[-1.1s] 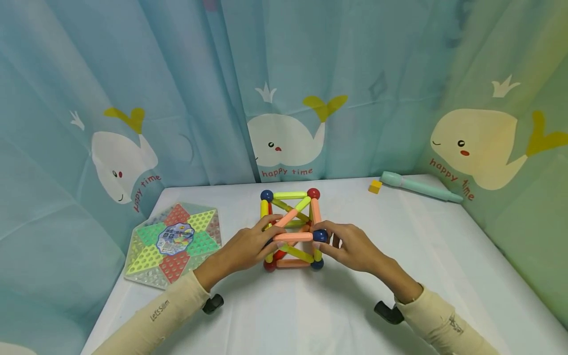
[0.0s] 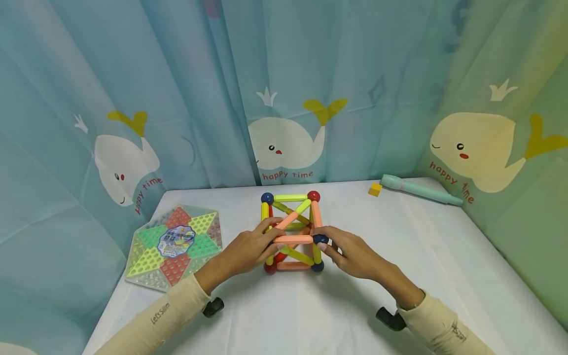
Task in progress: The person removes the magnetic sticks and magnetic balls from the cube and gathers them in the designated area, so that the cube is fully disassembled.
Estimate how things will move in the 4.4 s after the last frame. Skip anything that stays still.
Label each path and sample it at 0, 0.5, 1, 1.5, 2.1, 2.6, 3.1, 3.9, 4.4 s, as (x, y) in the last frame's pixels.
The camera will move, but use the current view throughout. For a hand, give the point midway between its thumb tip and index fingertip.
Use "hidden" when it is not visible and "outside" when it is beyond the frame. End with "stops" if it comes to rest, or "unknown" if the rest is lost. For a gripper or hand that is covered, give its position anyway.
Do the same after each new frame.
dark blue magnetic ball: (320, 240) (320, 239) (320, 239) (321, 240) (321, 241) (321, 242) (320, 243) (323, 244) (330, 247)

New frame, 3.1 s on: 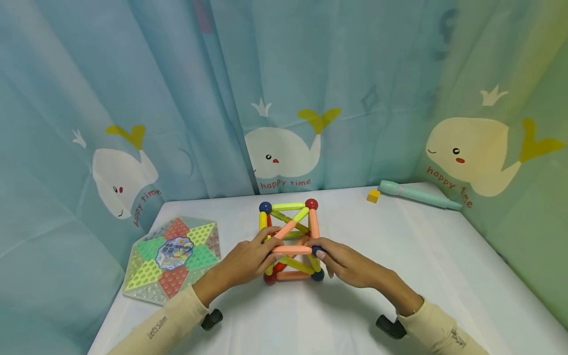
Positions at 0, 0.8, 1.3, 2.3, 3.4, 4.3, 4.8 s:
dark blue magnetic ball: (318, 250) (320, 252) (328, 255) (344, 223) (333, 222) stops
right hand: (322, 252) (322, 257) (327, 259) (346, 226) (341, 224) (349, 246) (326, 273)

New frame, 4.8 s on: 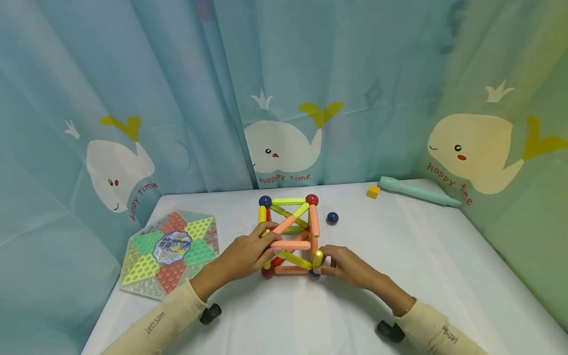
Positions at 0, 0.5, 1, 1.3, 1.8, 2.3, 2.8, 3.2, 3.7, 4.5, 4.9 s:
long yellow magnetic stick: (318, 258) (325, 253) (341, 258) (346, 270) (341, 277) (331, 279) (328, 282) stops
right hand: (326, 270) (333, 264) (346, 270) (354, 283) (346, 273) (338, 281) (335, 283) (336, 282) (344, 248) (324, 217) (325, 214)

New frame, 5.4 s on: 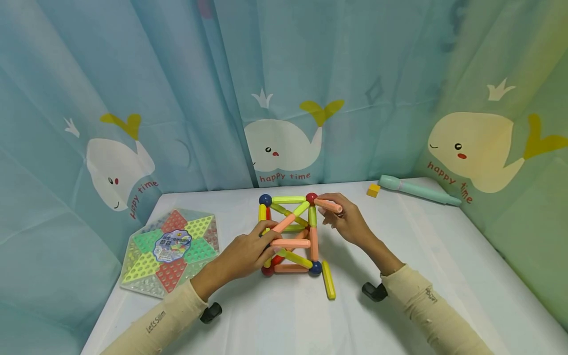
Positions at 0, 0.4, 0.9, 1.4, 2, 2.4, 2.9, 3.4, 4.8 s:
long pink magnetic stick: (329, 205) (332, 198) (337, 194) (348, 217) (348, 267) (337, 278) (336, 280) (337, 286) (337, 286)
left hand: (295, 240) (295, 239) (294, 240) (293, 241) (293, 241) (294, 241) (294, 241) (294, 242) (278, 207)
right hand: (330, 205) (331, 200) (335, 199) (346, 227) (354, 267) (344, 277) (344, 277) (309, 249) (301, 250)

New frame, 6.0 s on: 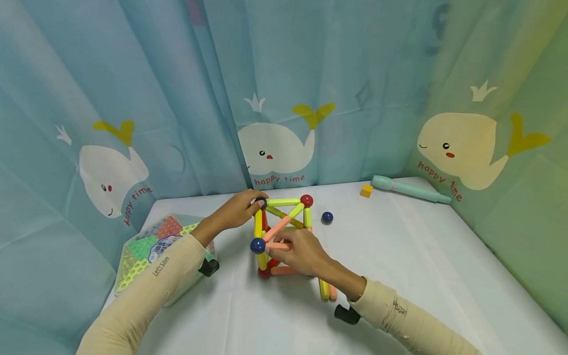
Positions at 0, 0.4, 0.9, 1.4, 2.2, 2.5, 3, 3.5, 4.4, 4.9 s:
long pink magnetic stick: (282, 246) (288, 243) (342, 272) (340, 280) stops
right hand: (282, 252) (290, 251) (346, 268) (345, 267) (340, 267) (340, 268) (343, 262) (330, 251) (316, 246) (313, 242)

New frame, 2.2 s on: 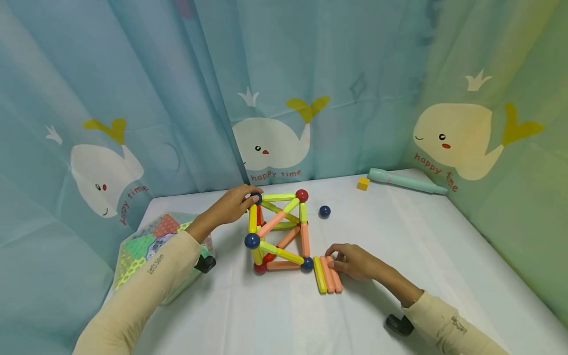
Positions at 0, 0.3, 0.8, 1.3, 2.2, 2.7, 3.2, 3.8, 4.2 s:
right hand: (338, 261) (337, 262) (341, 256) (328, 245) (313, 241) (311, 237) (310, 235) (311, 231) (312, 230)

